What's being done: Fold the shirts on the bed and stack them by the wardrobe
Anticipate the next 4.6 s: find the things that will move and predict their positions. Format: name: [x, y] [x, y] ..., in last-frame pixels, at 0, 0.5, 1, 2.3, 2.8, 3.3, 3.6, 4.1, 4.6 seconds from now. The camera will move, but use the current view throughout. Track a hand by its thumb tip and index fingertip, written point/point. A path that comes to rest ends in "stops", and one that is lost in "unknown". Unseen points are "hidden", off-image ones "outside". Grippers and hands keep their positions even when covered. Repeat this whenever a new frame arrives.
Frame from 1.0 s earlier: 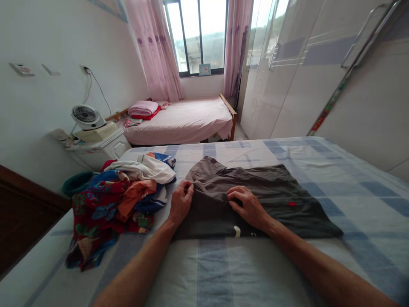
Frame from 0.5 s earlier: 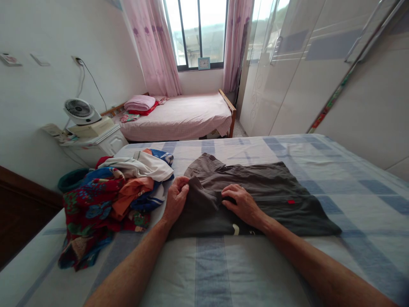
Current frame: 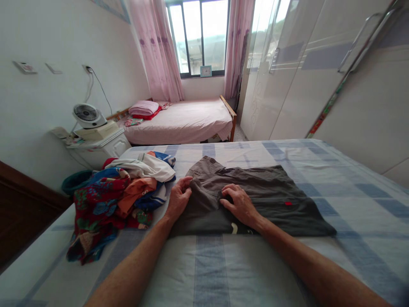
dark grey T-shirt: [249, 200] [246, 203] [246, 201] [247, 200] [243, 200] [244, 209] stops
left hand: [191, 189]/[194, 179] [182, 209]/[193, 204] [201, 223]/[202, 202] [196, 175]/[195, 168] [200, 168]/[198, 167] [189, 199]/[194, 191] [183, 201]/[193, 193] [186, 186]/[187, 189] [199, 196]/[205, 187]
right hand: [224, 200]/[224, 198] [237, 209]/[231, 212] [233, 212]/[225, 214] [282, 166]/[280, 168] [281, 166]/[279, 167] [311, 197]/[304, 194] [316, 203]/[305, 199] [291, 184]/[290, 184] [277, 187]/[273, 175]

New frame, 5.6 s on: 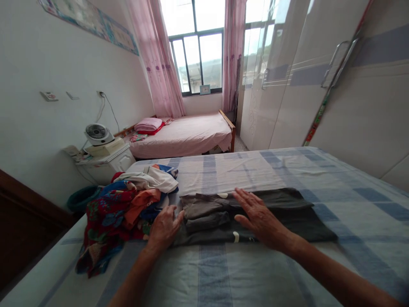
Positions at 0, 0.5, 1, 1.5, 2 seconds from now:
dark grey T-shirt: [246, 217] [248, 217] [250, 219] [253, 218] [286, 218]
left hand: [183, 210]/[179, 210] [191, 210]/[185, 223] [196, 211]/[192, 207] [207, 203]/[202, 193] [266, 197]/[264, 188]
right hand: [238, 217]/[234, 195] [222, 231]/[216, 209] [229, 223]/[225, 203] [246, 199]/[240, 189] [305, 183]/[290, 189]

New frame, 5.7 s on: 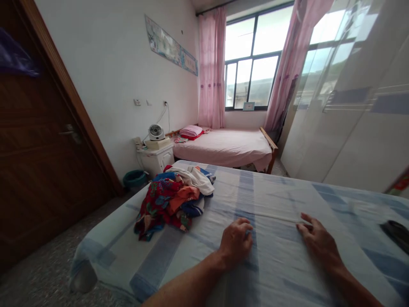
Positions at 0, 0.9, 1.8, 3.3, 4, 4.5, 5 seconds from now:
white smiley-face T-shirt: [194, 179] [201, 181] [249, 233] [290, 231] [280, 252] [300, 262] [298, 235]
orange garment: [183, 197] [183, 197] [191, 200] [201, 184] stops
left hand: [250, 235]/[256, 230] [196, 177]/[199, 178] [217, 211]/[219, 201] [236, 192]/[231, 185] [224, 215]/[224, 211] [257, 202]/[251, 204] [219, 163]/[215, 163]
right hand: [298, 222]/[298, 213] [297, 227]/[289, 220] [285, 240]/[281, 240] [337, 225]/[332, 228] unknown

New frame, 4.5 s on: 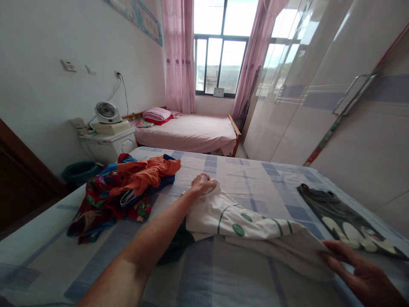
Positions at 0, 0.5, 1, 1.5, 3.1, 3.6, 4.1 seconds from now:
white smiley-face T-shirt: [246, 225] [245, 205] [229, 195] [237, 190] [232, 213] [235, 212] [236, 215]
left hand: [217, 183]/[212, 185] [175, 146]/[172, 147] [176, 235]/[190, 210] [163, 185]/[167, 184] [190, 174]/[186, 178] [193, 192]/[193, 194] [183, 161]/[186, 160]
right hand: [323, 255]/[317, 248] [343, 201]/[345, 195] [269, 235]/[263, 223] [330, 215]/[322, 213] unknown

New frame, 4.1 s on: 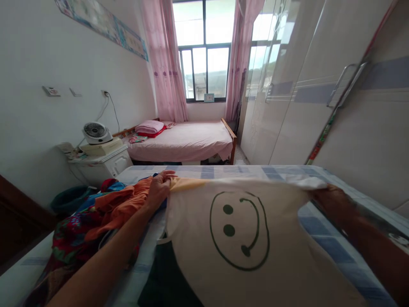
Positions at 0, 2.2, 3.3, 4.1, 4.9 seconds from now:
white smiley-face T-shirt: [242, 239] [239, 225] [237, 212] [239, 216] [237, 222]
left hand: [173, 182]/[177, 180] [182, 175]/[180, 166] [170, 222]/[172, 209] [164, 244]/[167, 236] [186, 190]/[189, 188]

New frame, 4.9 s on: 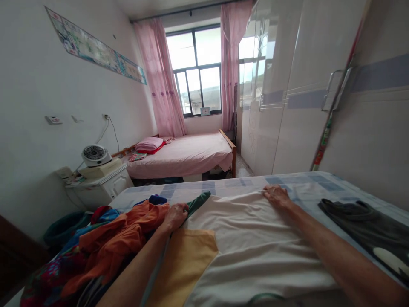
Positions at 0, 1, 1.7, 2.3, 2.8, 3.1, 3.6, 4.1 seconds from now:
white smiley-face T-shirt: [246, 247] [244, 233] [242, 238] stops
left hand: [185, 212]/[188, 210] [181, 186]/[181, 187] [161, 275]/[175, 266] [176, 291]/[185, 269] [208, 268]/[206, 239] stops
right hand: [266, 193]/[263, 192] [281, 175]/[281, 176] [336, 282]/[316, 260] [330, 280]/[308, 249] [282, 265]/[273, 239] [316, 260]/[307, 236] [245, 305]/[234, 262] [332, 273]/[321, 252]

